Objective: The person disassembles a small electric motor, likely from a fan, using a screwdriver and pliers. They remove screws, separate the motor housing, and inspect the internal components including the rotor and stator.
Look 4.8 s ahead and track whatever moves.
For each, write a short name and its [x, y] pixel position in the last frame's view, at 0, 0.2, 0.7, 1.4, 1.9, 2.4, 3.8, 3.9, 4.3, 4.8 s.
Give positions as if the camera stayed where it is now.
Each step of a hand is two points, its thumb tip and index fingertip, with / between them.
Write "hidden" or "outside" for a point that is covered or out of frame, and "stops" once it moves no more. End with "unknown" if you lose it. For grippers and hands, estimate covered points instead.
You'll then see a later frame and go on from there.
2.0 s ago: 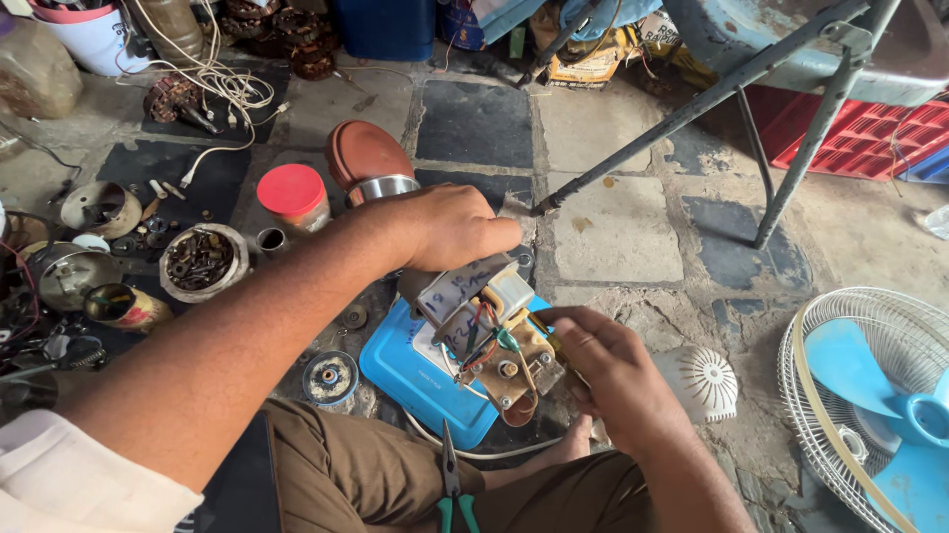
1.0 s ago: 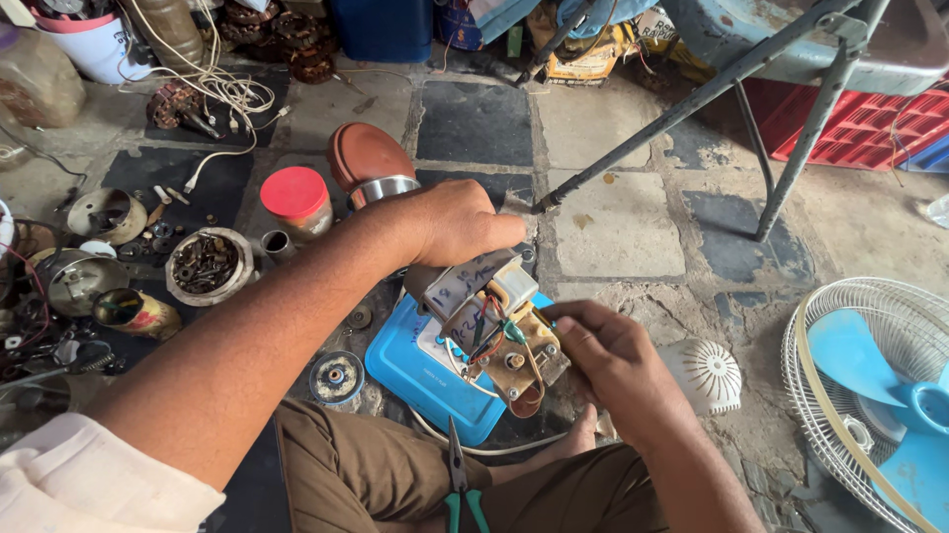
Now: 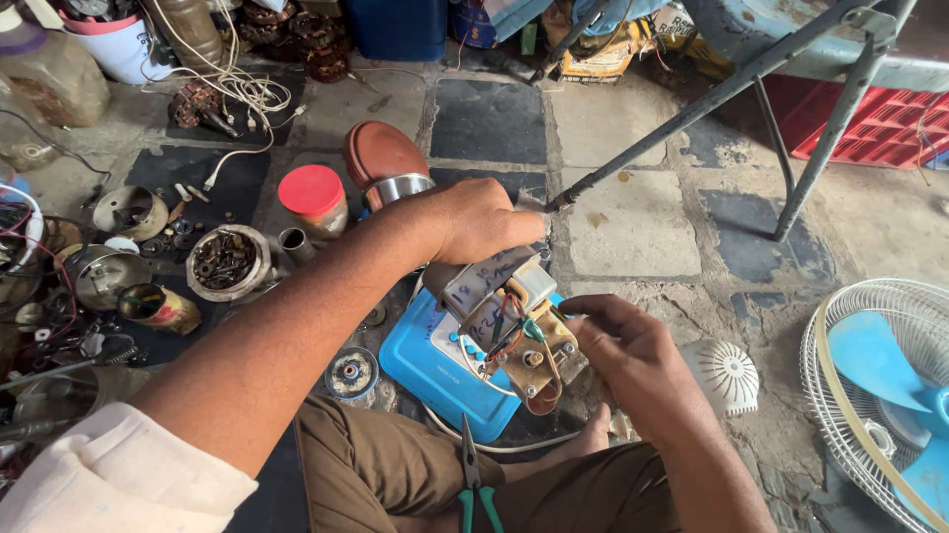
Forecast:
table fan motor on blue base: [483, 280] [483, 279] [482, 281] [479, 282] [479, 281] [481, 269] [486, 269] [487, 268] [485, 265] [492, 260]
small yellow screwdriver: [578, 332] [578, 331] [583, 342] [568, 324] [574, 336] [578, 328] [561, 267] [557, 268] [557, 262] [643, 417]
left hand: [523, 238]/[512, 243] [517, 245]/[510, 243] [527, 232]/[494, 250] [516, 240]/[514, 238] [526, 225]/[490, 243] [508, 228]/[499, 237] [507, 233]/[494, 232] [511, 235]/[499, 236] [478, 137]/[506, 138] [428, 478]/[437, 457]
right hand: [580, 321]/[560, 318] [578, 320]/[560, 317] [585, 327]/[564, 318] [579, 322]/[566, 313] [572, 322]/[560, 313] [576, 329]/[560, 310] [560, 285]/[537, 289] [557, 289]/[532, 291] [555, 281]/[540, 288] [607, 431]/[617, 415]

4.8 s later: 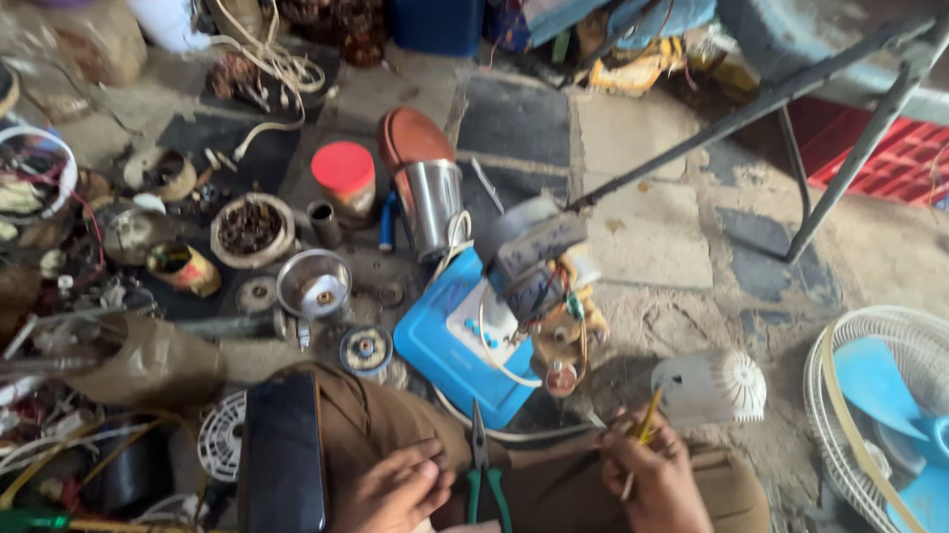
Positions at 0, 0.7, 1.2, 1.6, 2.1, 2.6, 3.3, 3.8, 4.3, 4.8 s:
metal motor end cover with gearbox: [560, 305] [560, 305] [560, 305] [560, 305] [560, 305] [560, 305] [560, 305] [560, 305] [560, 305] [564, 286]
small yellow screwdriver: [648, 420] [537, 461] [511, 458] [514, 451] [519, 459] [527, 443] [517, 451] [531, 410] [620, 379] [544, 399]
left hand: [431, 462]/[440, 443] [479, 427]/[486, 404] [471, 416]/[473, 397] [491, 433]/[497, 407] [490, 444]/[502, 429] [494, 430]/[504, 419] [485, 431]/[500, 428] [490, 430]/[496, 421] [469, 335]/[467, 282] [563, 204]/[541, 190]
right hand: [612, 431]/[622, 416] [513, 456]/[516, 438] [505, 453]/[506, 434] [508, 449]/[511, 430] [509, 454]/[514, 437] [523, 443]/[525, 429] [504, 440]/[507, 427] [514, 418]/[508, 431] [595, 368]/[592, 364] [622, 325]/[615, 316]

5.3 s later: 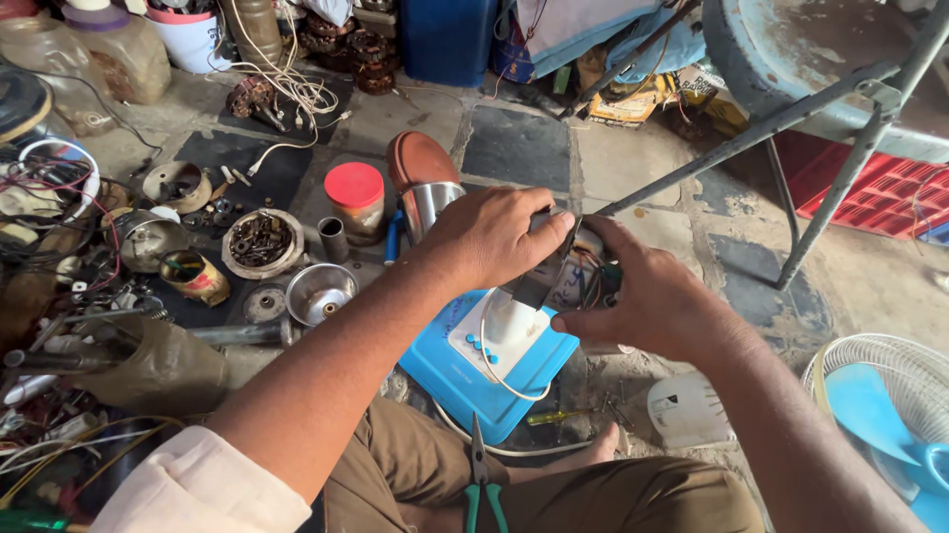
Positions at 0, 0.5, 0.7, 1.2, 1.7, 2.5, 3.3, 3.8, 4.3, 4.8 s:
table fan motor on blue base: [537, 266] [540, 267] [542, 268] [542, 272] [547, 271] [563, 258] stops
metal motor end cover with gearbox: [584, 281] [588, 293] [590, 298] [596, 305] [605, 305] [629, 278] [629, 270] [632, 267] [624, 270] [619, 267]
cylindrical wired capacitor: hidden hidden hidden hidden hidden [614, 324] hidden hidden [649, 310] [565, 369]
right hand: [550, 335]/[589, 227] [590, 341]/[611, 260] [586, 345]/[610, 269] [596, 354]/[622, 275] [610, 358]/[627, 275] [586, 315]/[602, 314] [576, 289]/[607, 271] [604, 297]/[600, 286] [665, 293]/[671, 265] [550, 348]/[554, 321]

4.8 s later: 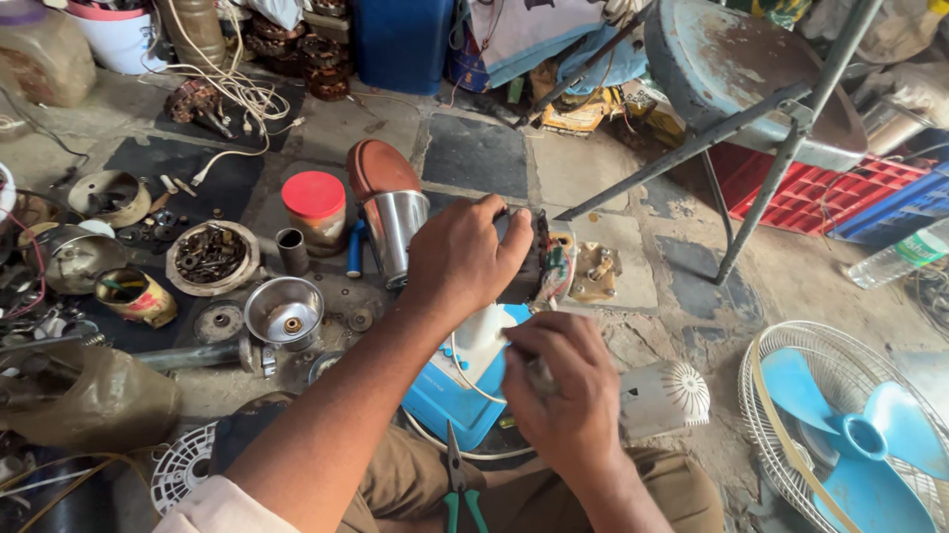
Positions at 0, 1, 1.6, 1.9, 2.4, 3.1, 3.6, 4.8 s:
metal motor end cover with gearbox: [581, 269] [593, 261] [575, 301] [578, 301] [574, 302] [574, 303] [570, 301] [567, 299]
cylindrical wired capacitor: [537, 370] [557, 286] [489, 331] hidden hidden hidden hidden hidden
left hand: [527, 214]/[500, 213] [543, 215]/[513, 218] [555, 233]/[531, 224] [555, 306]/[537, 245] [536, 266]/[528, 259] [534, 325]/[531, 256] [502, 316]/[520, 257] [514, 308]/[521, 249]
right hand: [522, 351]/[525, 324] [535, 286]/[558, 251] [547, 334]/[608, 247] [540, 341]/[586, 262] [542, 349]/[590, 258] stops

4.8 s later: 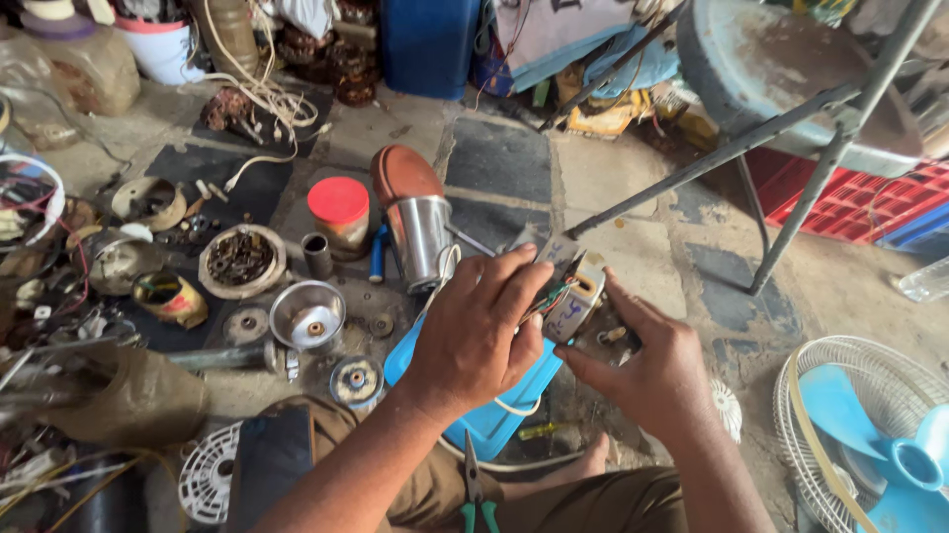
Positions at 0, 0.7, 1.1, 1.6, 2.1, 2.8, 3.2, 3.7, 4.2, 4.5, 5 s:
table fan motor on blue base: [543, 264] [553, 260] [547, 284] [546, 281] [549, 282] [548, 271] [550, 271] [543, 281] [544, 289] [536, 288] [534, 290]
left hand: [534, 320]/[542, 261] [547, 308]/[567, 257] [550, 292]/[570, 273] [545, 290]/[568, 277] [539, 294]/[562, 269] [556, 306]/[568, 275] [556, 278]/[556, 262] [558, 273]/[574, 265] [553, 283]/[560, 271] [547, 282]/[550, 281] [530, 282]/[533, 264]
right hand: [568, 361]/[612, 273] [570, 362]/[614, 273] [569, 368]/[613, 271] [571, 371]/[613, 273] [572, 367]/[614, 272] [563, 355]/[617, 254] [580, 355]/[589, 283] [579, 353]/[594, 280] [572, 356]/[584, 281] [567, 358]/[579, 284] [560, 353]/[572, 281]

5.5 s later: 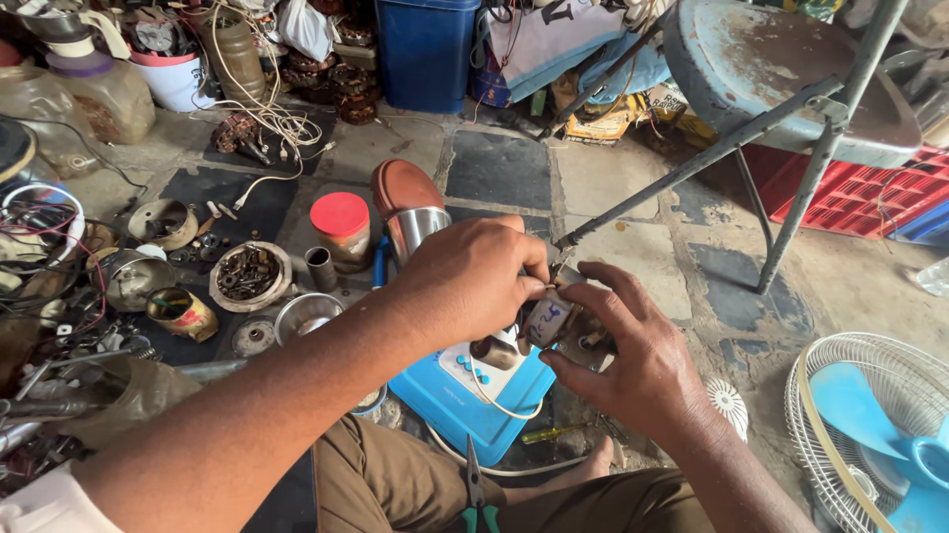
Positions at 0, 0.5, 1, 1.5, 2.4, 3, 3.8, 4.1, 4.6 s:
table fan motor on blue base: [525, 293] [529, 289] [539, 282] [533, 281] [536, 295] [510, 258] [501, 250] [494, 249] [500, 263]
metal motor end cover with gearbox: [566, 323] [580, 323] [590, 332] [586, 337] [602, 369] [622, 393] [590, 390] hidden hidden
left hand: [539, 293]/[533, 284] [539, 282]/[540, 265] [536, 294]/[552, 270] [533, 361]/[555, 278] [507, 341]/[557, 284] [477, 282]/[518, 229] [463, 275]/[505, 212] [457, 273]/[499, 210] [458, 285]/[512, 226]
right hand: [551, 362]/[566, 289] [566, 362]/[579, 296] [571, 370]/[615, 287] [573, 377]/[614, 309] [594, 401]/[631, 337] [611, 403]/[638, 380] [596, 288]/[597, 260] [498, 288]/[532, 249] [516, 298]/[542, 282]

